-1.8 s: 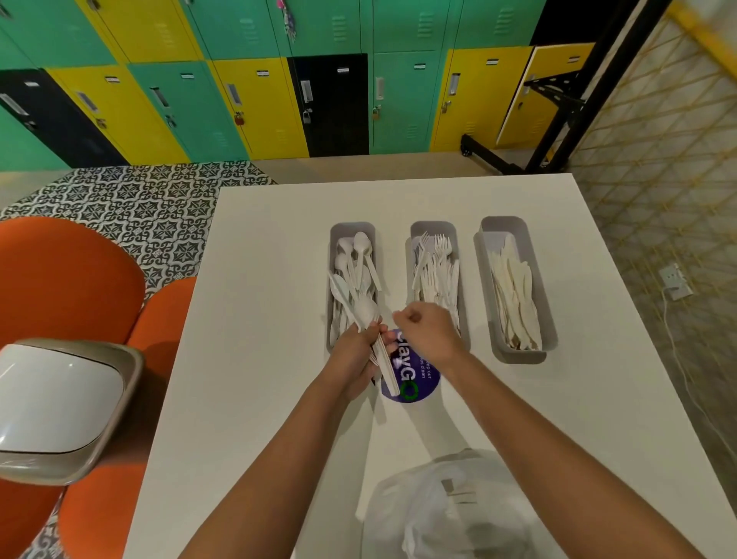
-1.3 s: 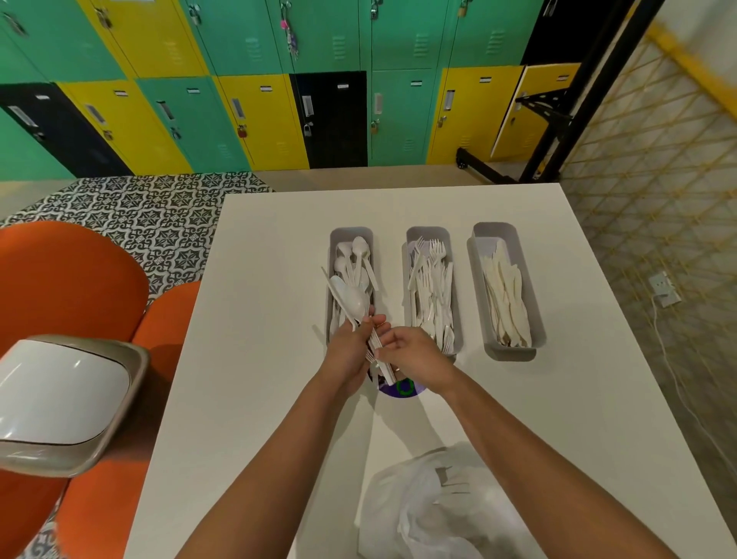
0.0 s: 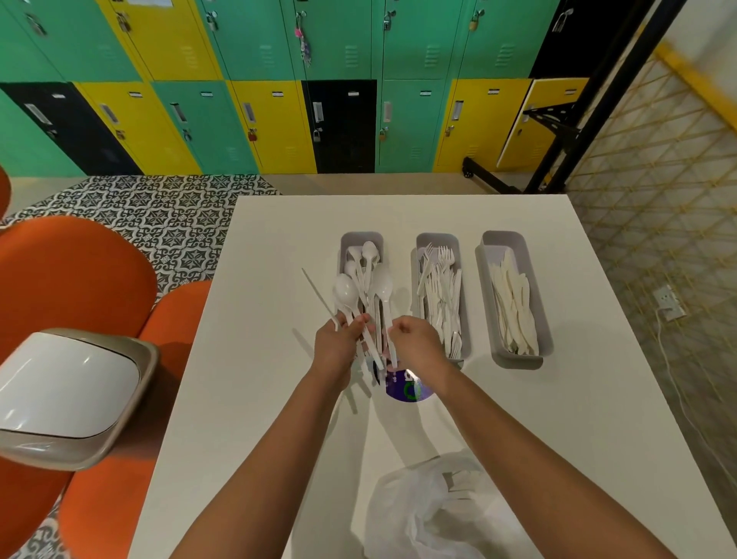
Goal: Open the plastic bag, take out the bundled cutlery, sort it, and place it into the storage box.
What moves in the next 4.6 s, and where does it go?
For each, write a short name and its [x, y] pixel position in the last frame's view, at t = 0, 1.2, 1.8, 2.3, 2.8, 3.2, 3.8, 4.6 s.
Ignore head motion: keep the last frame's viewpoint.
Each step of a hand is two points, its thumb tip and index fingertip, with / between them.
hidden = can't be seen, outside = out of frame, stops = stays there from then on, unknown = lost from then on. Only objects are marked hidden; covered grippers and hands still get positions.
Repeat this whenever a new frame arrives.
small bunch of white cutlery: [351, 320] [325, 303] [326, 307] [327, 313] [329, 310] [314, 315] [322, 319] [398, 348]
white plastic spoon: [386, 309] [355, 278] hidden hidden hidden hidden hidden hidden
left hand: [364, 319]/[367, 314] [334, 308]/[339, 300] [340, 309]/[347, 303] [338, 318]/[346, 313] [340, 314]/[348, 310] [316, 315]/[339, 322] [325, 337]/[341, 330] [403, 350]/[404, 336]
right hand: [394, 330]/[388, 343] [355, 286]/[359, 298] [366, 320]/[366, 325] [357, 293]/[374, 306] [352, 346]/[351, 354] [367, 331]/[367, 340] [360, 327]/[368, 342] [470, 394]/[466, 390]

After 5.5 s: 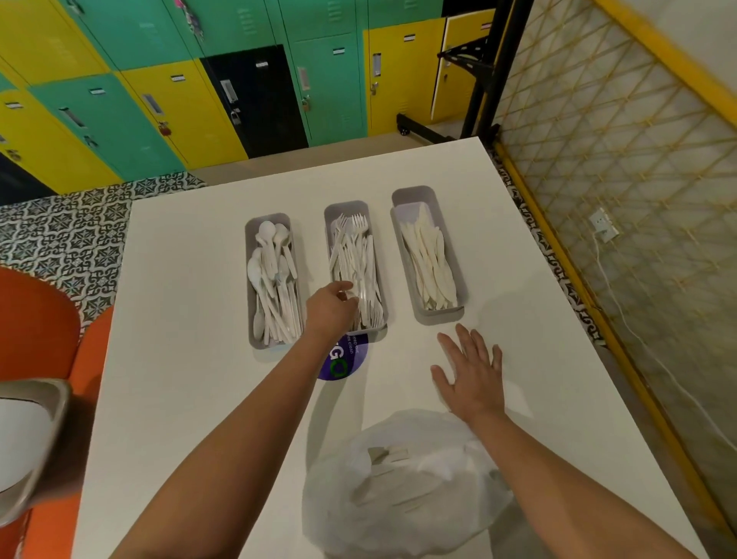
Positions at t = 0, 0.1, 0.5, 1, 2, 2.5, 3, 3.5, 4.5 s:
white plastic bag: [403, 484] [403, 484] [403, 484] [422, 461] [408, 430] stops
left hand: [352, 297]/[348, 283] [351, 297]/[344, 283] [361, 352]/[370, 339] [382, 490]/[408, 481] [397, 513]/[397, 496] [395, 512]/[394, 502] [369, 474]/[363, 461] [380, 479]/[377, 442] [377, 484]/[379, 449]
right hand: [438, 367]/[443, 337] [439, 367]/[444, 336] [439, 367]/[445, 338] [432, 453]/[432, 441] [429, 551]/[425, 454] [406, 513]/[414, 447] [423, 514]/[407, 440] [425, 516]/[409, 443] [424, 504]/[419, 424]

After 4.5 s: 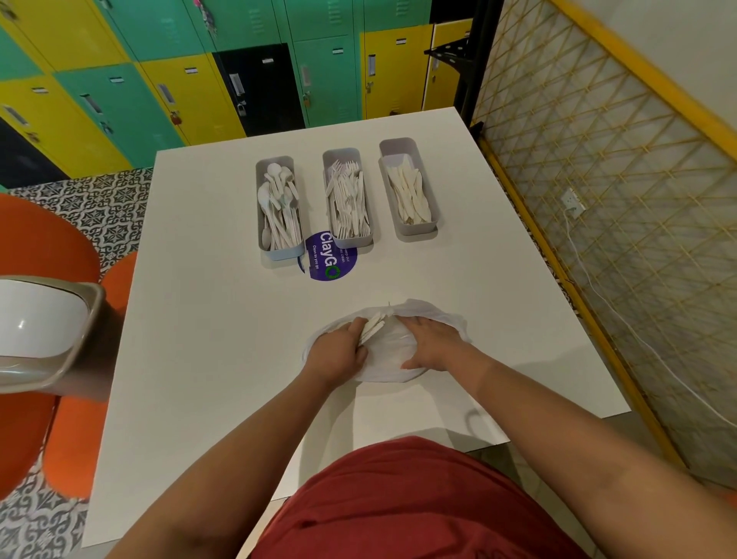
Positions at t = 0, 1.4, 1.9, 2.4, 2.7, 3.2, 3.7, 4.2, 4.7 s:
white plastic bag: [389, 342] [391, 345] [384, 343] [375, 348] stops
large bunch of white cutlery: [371, 328] [317, 304] [329, 304] [314, 292] [304, 297] [303, 280] [307, 235] [301, 227] [307, 239]
white plastic fork: hidden hidden hidden hidden [324, 264] [344, 242] [358, 197] [344, 188] hidden
left hand: [362, 341]/[364, 320] [308, 283]/[312, 278] [323, 281]/[321, 275] [313, 270]/[316, 263] [302, 268]/[308, 265] [301, 251]/[307, 249] [302, 205]/[306, 208] [300, 205]/[305, 205] [303, 209]/[311, 212]
right hand: [400, 365]/[398, 309] [399, 346]/[388, 314] [389, 297]/[378, 292] [352, 295]/[353, 300] [351, 290]/[351, 297] [370, 272]/[370, 282] [371, 224]/[368, 230] [352, 190]/[357, 204] [319, 237]/[321, 239]

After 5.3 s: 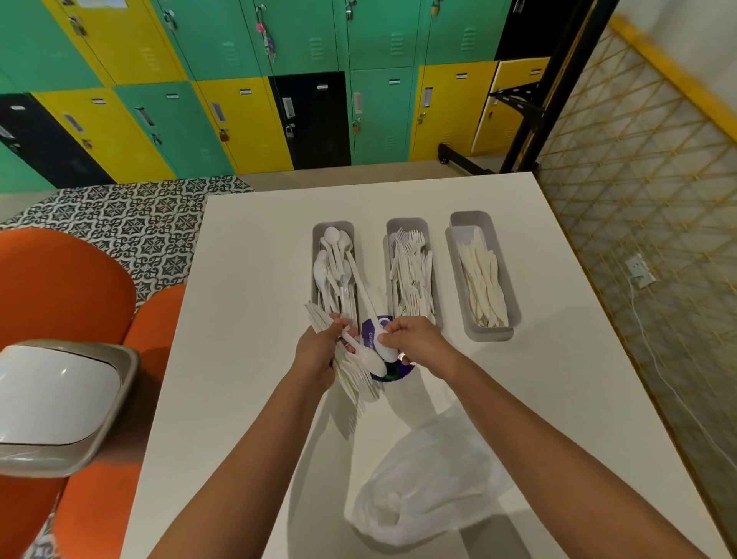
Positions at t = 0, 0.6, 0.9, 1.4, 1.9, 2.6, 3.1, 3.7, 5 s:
large bunch of white cutlery: [348, 355] [320, 344] [317, 331] [315, 327] [317, 332] [311, 347] [311, 345] [313, 338] [363, 335]
white plastic spoon: [373, 317] [353, 272] [348, 258] [347, 255] hidden hidden hidden hidden hidden
white plastic spoon: hidden hidden hidden hidden [336, 325] [329, 301] [323, 308] hidden hidden
white plastic fork: hidden hidden hidden hidden hidden hidden hidden [332, 342] [413, 293]
left hand: [338, 322]/[341, 318] [311, 314]/[313, 310] [309, 303]/[311, 298] [307, 298]/[310, 295] [311, 298]/[312, 294] [304, 317]/[306, 316] [305, 313]/[304, 313] [310, 314]/[314, 303] [370, 315]/[372, 305]
right hand: [378, 336]/[381, 337] [362, 274]/[357, 273] [358, 258]/[355, 260] [353, 259]/[350, 252] [333, 315]/[332, 325] [338, 318]/[343, 323] [329, 318]/[336, 319] [334, 345]/[332, 345] [413, 301]/[426, 305]

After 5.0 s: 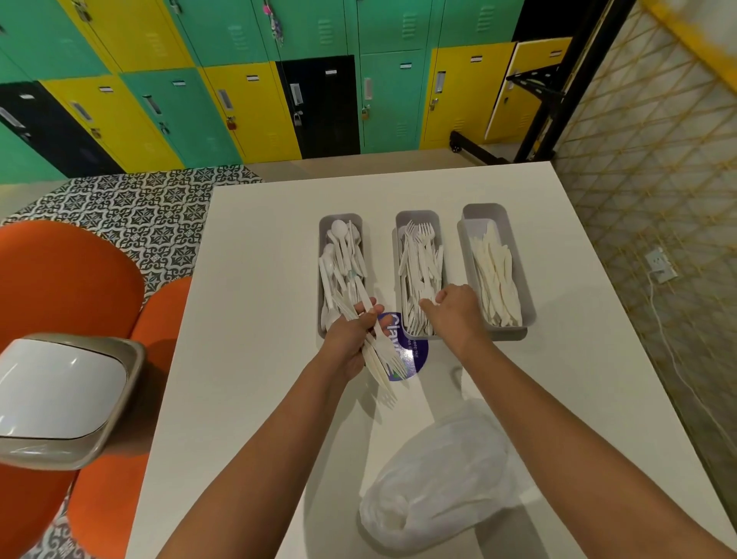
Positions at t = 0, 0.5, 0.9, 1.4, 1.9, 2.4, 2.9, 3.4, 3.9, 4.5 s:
large bunch of white cutlery: [371, 334] [373, 342] [377, 344] [371, 357] [375, 339] [373, 332] [366, 344] [369, 333] [376, 324] [372, 339]
white plastic fork: hidden hidden [395, 348] [424, 289] [430, 288] hidden hidden hidden hidden hidden
white plastic fork: hidden hidden hidden hidden hidden [392, 338] [425, 282] [434, 260] hidden hidden
left hand: [378, 313]/[381, 303] [381, 311]/[383, 301] [380, 315]/[390, 311] [383, 323]/[381, 325] [376, 333]/[381, 316] [375, 313]/[378, 304] [366, 328]/[380, 321] [369, 325]/[384, 311] [370, 303]/[379, 295] [371, 318]/[385, 317]
right hand: [423, 299]/[437, 303] [385, 350]/[387, 359] [400, 354]/[390, 352] [435, 303]/[433, 314] [431, 292]/[447, 298] [398, 341]/[396, 349] [435, 302]/[436, 312] [439, 262]/[443, 260] [422, 282]/[418, 287] [393, 369]/[386, 371]

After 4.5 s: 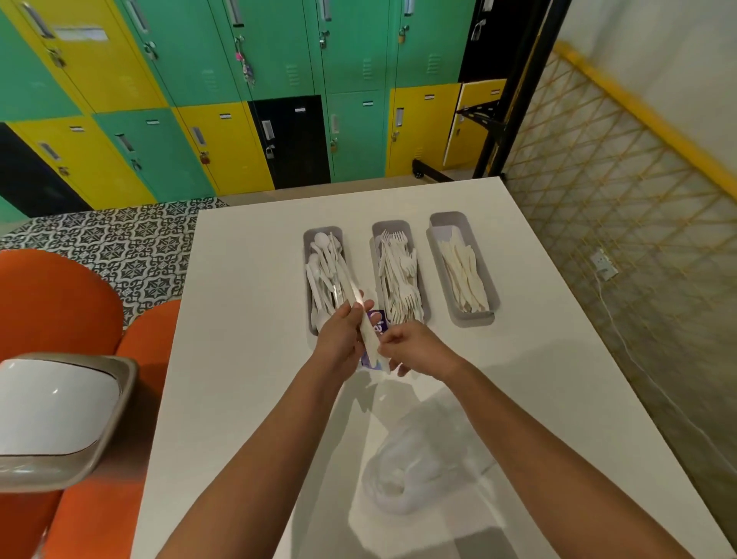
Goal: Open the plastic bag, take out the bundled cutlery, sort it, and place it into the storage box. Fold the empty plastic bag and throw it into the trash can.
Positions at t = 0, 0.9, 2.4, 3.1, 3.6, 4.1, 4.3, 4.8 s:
white plastic bag: [426, 455] [426, 455] [426, 455] [437, 448] [408, 394] [418, 417] [414, 419] [432, 425]
large bunch of white cutlery: [362, 323] [405, 345] hidden hidden hidden hidden hidden hidden
white plastic knife: [368, 334] [464, 316] [483, 274] hidden hidden hidden hidden hidden
left hand: [359, 305]/[372, 301] [410, 345]/[412, 321] [471, 292]/[464, 281] [433, 437]/[445, 436] [394, 433]/[370, 397] [417, 474]/[404, 402] [412, 482]/[394, 413] [391, 396]/[393, 387]
right hand: [382, 349]/[376, 352] [484, 348]/[475, 340] [495, 287]/[490, 280] [456, 429]/[451, 431] [454, 424]/[456, 380] [418, 432]/[407, 405] [432, 438]/[434, 410] [420, 429]/[410, 417]

